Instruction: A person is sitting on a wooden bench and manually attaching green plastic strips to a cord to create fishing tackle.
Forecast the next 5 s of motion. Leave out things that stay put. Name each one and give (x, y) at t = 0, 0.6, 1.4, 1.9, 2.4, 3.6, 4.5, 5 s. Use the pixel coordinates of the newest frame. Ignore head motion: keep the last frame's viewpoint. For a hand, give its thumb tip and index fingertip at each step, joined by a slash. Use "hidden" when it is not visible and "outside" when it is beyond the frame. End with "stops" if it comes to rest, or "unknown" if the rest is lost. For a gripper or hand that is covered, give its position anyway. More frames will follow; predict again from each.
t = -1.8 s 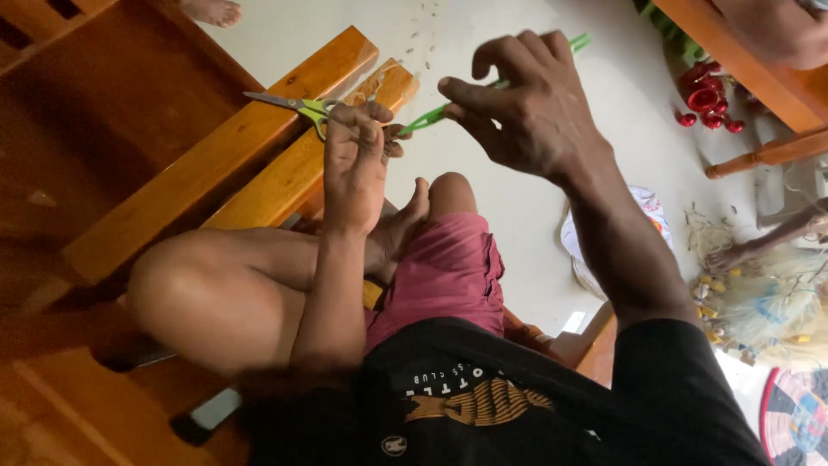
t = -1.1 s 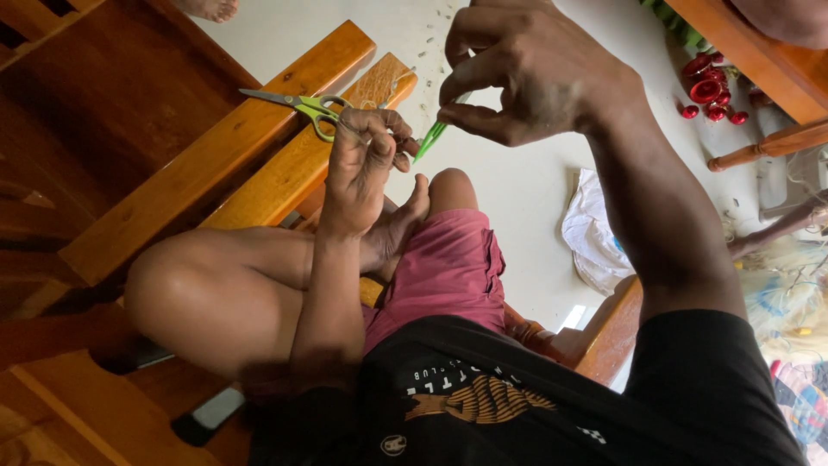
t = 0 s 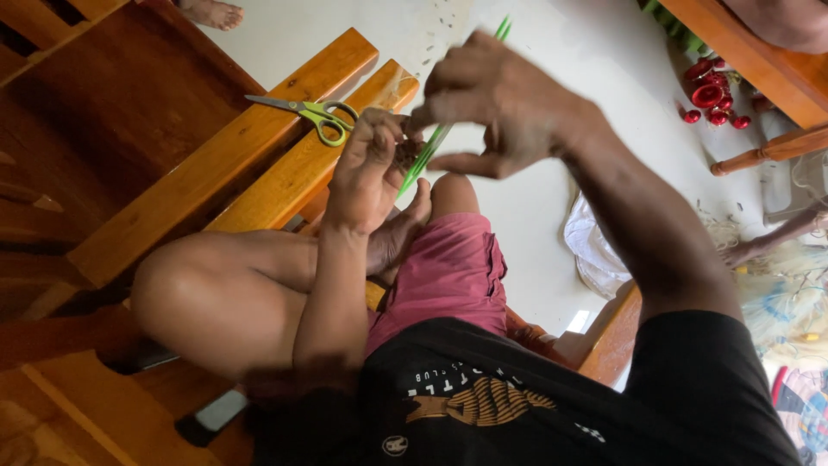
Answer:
green plastic netting needle: (450, 114) (717, 171) (481, 108) (434, 105) (474, 114) (473, 89) (440, 157) (452, 143)
fishing net with weighted cord: (396, 127) (388, 119) (380, 128) (391, 121) (372, 117) (388, 131) (371, 128) (377, 131)
left hand: (388, 136)/(393, 138) (368, 112)/(381, 131) (367, 116)/(364, 131) (387, 128)/(378, 134) (381, 144)/(359, 137) (401, 162)/(377, 153) (371, 169)/(352, 145) (357, 151)/(364, 150)
right hand: (425, 171)/(419, 136) (786, 231)/(747, 202) (441, 116)/(430, 109) (443, 126)/(424, 94) (462, 142)/(467, 119) (450, 23)/(459, 53) (443, 159)/(439, 157) (421, 149)/(423, 135)

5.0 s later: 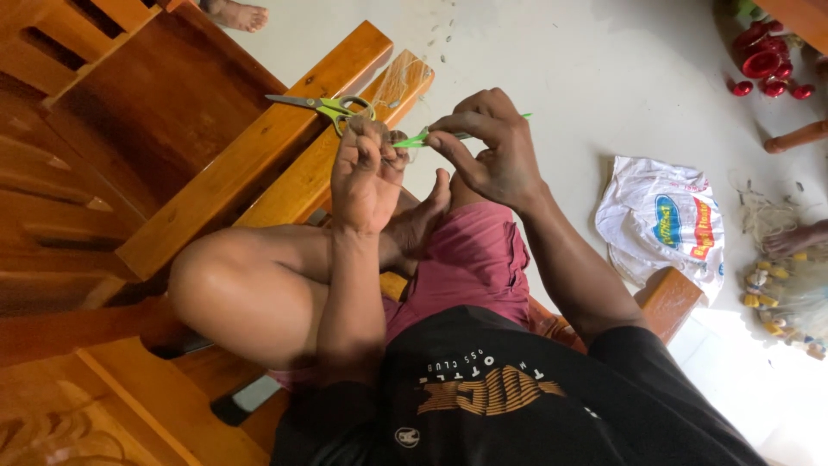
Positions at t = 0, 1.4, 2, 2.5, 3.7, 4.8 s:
green plastic netting needle: (459, 132) (518, 196) (458, 132) (432, 137) (568, 366) (425, 144)
fishing net with weighted cord: (384, 124) (386, 118) (378, 107) (384, 110) (380, 107) (382, 117)
left hand: (364, 145)/(373, 144) (412, 144)/(382, 143) (382, 135)/(360, 128) (393, 138)/(370, 136) (415, 128)/(375, 126) (348, 132)/(367, 141)
right hand: (428, 140)/(429, 126) (485, 217)/(465, 198) (469, 139)/(450, 135) (443, 138)/(434, 128) (569, 350)/(543, 349) (431, 145)/(425, 130)

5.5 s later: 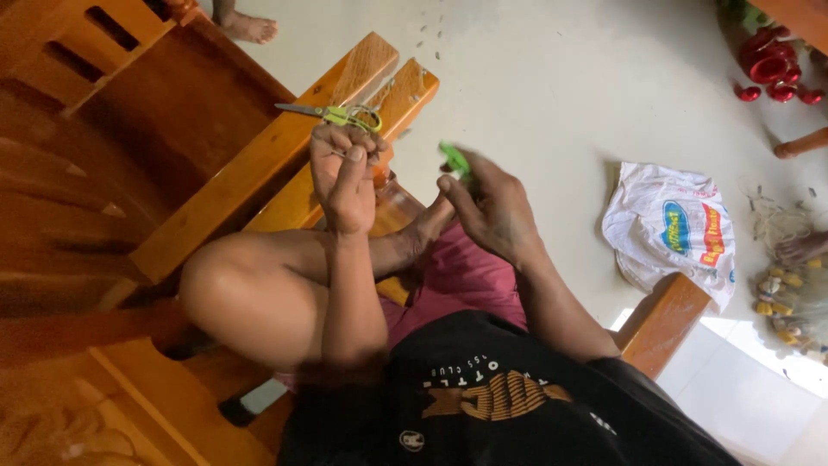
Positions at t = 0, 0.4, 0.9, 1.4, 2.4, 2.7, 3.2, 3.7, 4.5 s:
green plastic netting needle: (458, 163) (442, 238) (417, 250) (441, 254) (464, 216) (434, 232) (470, 121) (420, 131) (694, 95)
fishing net with weighted cord: (362, 127) (357, 132) (361, 137) (366, 138) (372, 114) (369, 120) (374, 121) stops
left hand: (360, 148)/(342, 149) (353, 151)/(337, 153) (364, 159)/(348, 160) (379, 157)/(354, 164) (385, 129)/(374, 133) (404, 143)/(373, 139) (371, 126)/(367, 141) (384, 127)/(378, 140) (384, 138)/(383, 152)
right hand: (443, 185)/(450, 145) (422, 242)/(411, 240) (405, 253)/(387, 250) (420, 260)/(403, 254) (441, 232)/(426, 204) (427, 252)/(402, 211) (431, 126)/(431, 116) (419, 138)/(419, 100) (646, 117)/(662, 97)

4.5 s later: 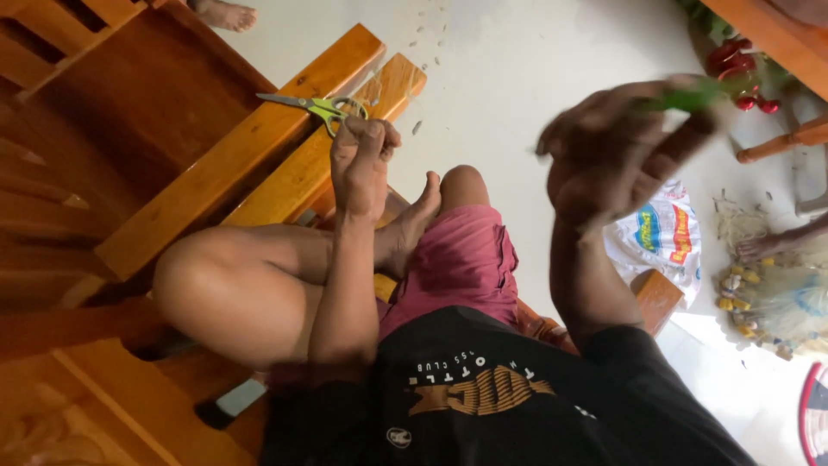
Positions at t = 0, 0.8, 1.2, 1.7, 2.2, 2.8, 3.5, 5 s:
green plastic netting needle: (686, 97) (446, 240) (437, 212) (483, 85) (462, 93) (446, 105) (471, 158) (533, 173)
fishing net with weighted cord: (373, 116) (374, 119) (371, 120) (377, 118) (381, 122) (400, 107) (388, 117) (382, 100)
left hand: (377, 131)/(376, 146) (406, 133)/(377, 158) (407, 142)/(376, 148) (377, 130)/(377, 149) (384, 131)/(378, 138) (403, 120)/(398, 128) (398, 126)/(394, 142) (402, 140)/(364, 127)
right hand: (639, 117)/(656, 97) (433, 234)/(416, 221) (425, 231)/(404, 201) (422, 110)/(443, 102) (423, 110)/(433, 102) (418, 198)/(402, 140) (442, 173)/(439, 157) (511, 176)/(496, 154)

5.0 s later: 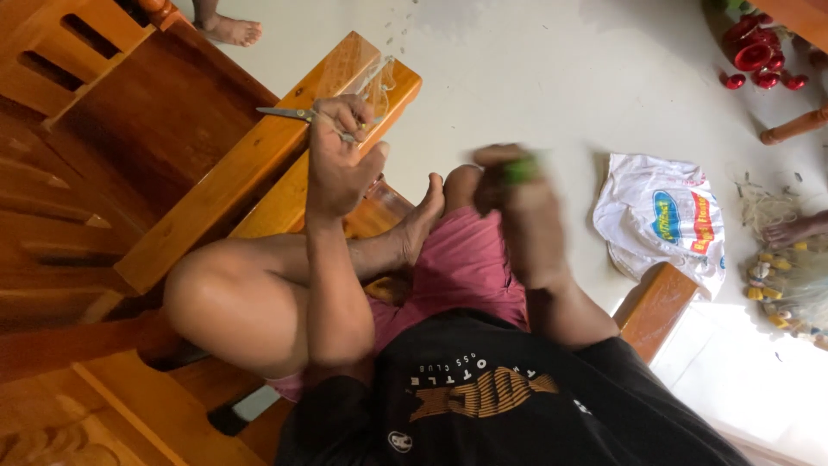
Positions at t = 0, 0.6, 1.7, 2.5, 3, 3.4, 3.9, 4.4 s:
green plastic netting needle: (520, 170) (348, 149) (260, 139) (331, 177) (382, 194) (389, 193) (398, 197) (367, 179)
green-handled scissors: (309, 116) (309, 116) (363, 143) (480, 193) (480, 182) (481, 183) (482, 180) (491, 180)
fishing net with weighted cord: (367, 106) (365, 103) (314, 97) (371, 132) (412, 138) (418, 139) (416, 140) (405, 135)
left hand: (391, 145)/(351, 134) (361, 115)/(362, 123) (279, 104)/(288, 112) (351, 141)/(355, 147) (414, 163)/(412, 169) (422, 161)/(425, 167) (436, 167)/(437, 175) (392, 148)/(395, 156)
right hand: (498, 174)/(482, 153) (369, 170)/(369, 138) (383, 168)/(390, 152) (472, 204)/(492, 167) (478, 210)/(495, 172) (484, 211)/(495, 172) (491, 210)/(499, 169) (479, 203)/(497, 167)

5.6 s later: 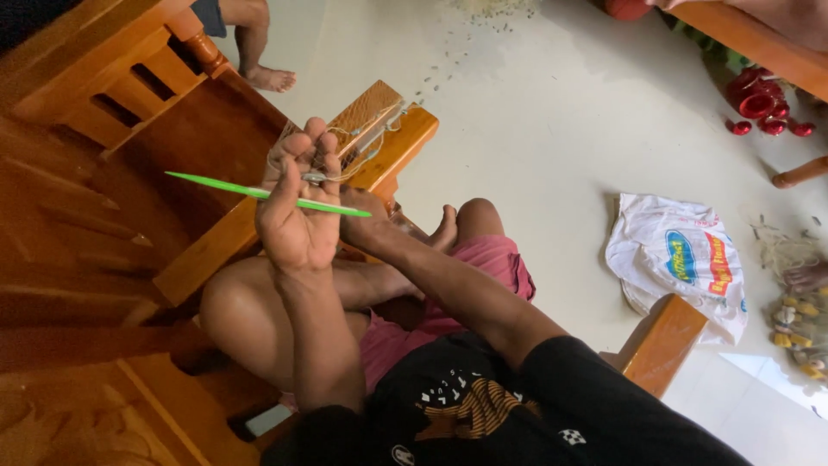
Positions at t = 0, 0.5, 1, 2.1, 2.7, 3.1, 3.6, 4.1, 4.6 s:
green plastic netting needle: (269, 194) (284, 195) (406, 198) (476, 192) (500, 222) (485, 235) (483, 240) (494, 225) (440, 177)
fishing net with weighted cord: (331, 158) (346, 160) (439, 141) (281, 181) (306, 185) (292, 171) (343, 167) (454, 218) (410, 173)
left hand: (286, 163)/(299, 145) (311, 164)/(323, 144) (462, 157)/(429, 152) (229, 196)/(222, 151) (272, 182)/(274, 146) (243, 172)/(242, 137) (304, 160)/(305, 130) (453, 205)/(478, 194) (376, 197)/(388, 165)
right hand: (336, 212)/(336, 210) (407, 200)/(406, 196) (411, 212)/(410, 182) (491, 150)/(469, 137) (508, 190)/(490, 179) (472, 220)/(465, 189) (466, 228)/(458, 193) (457, 221)/(476, 174) (457, 159)/(427, 120)

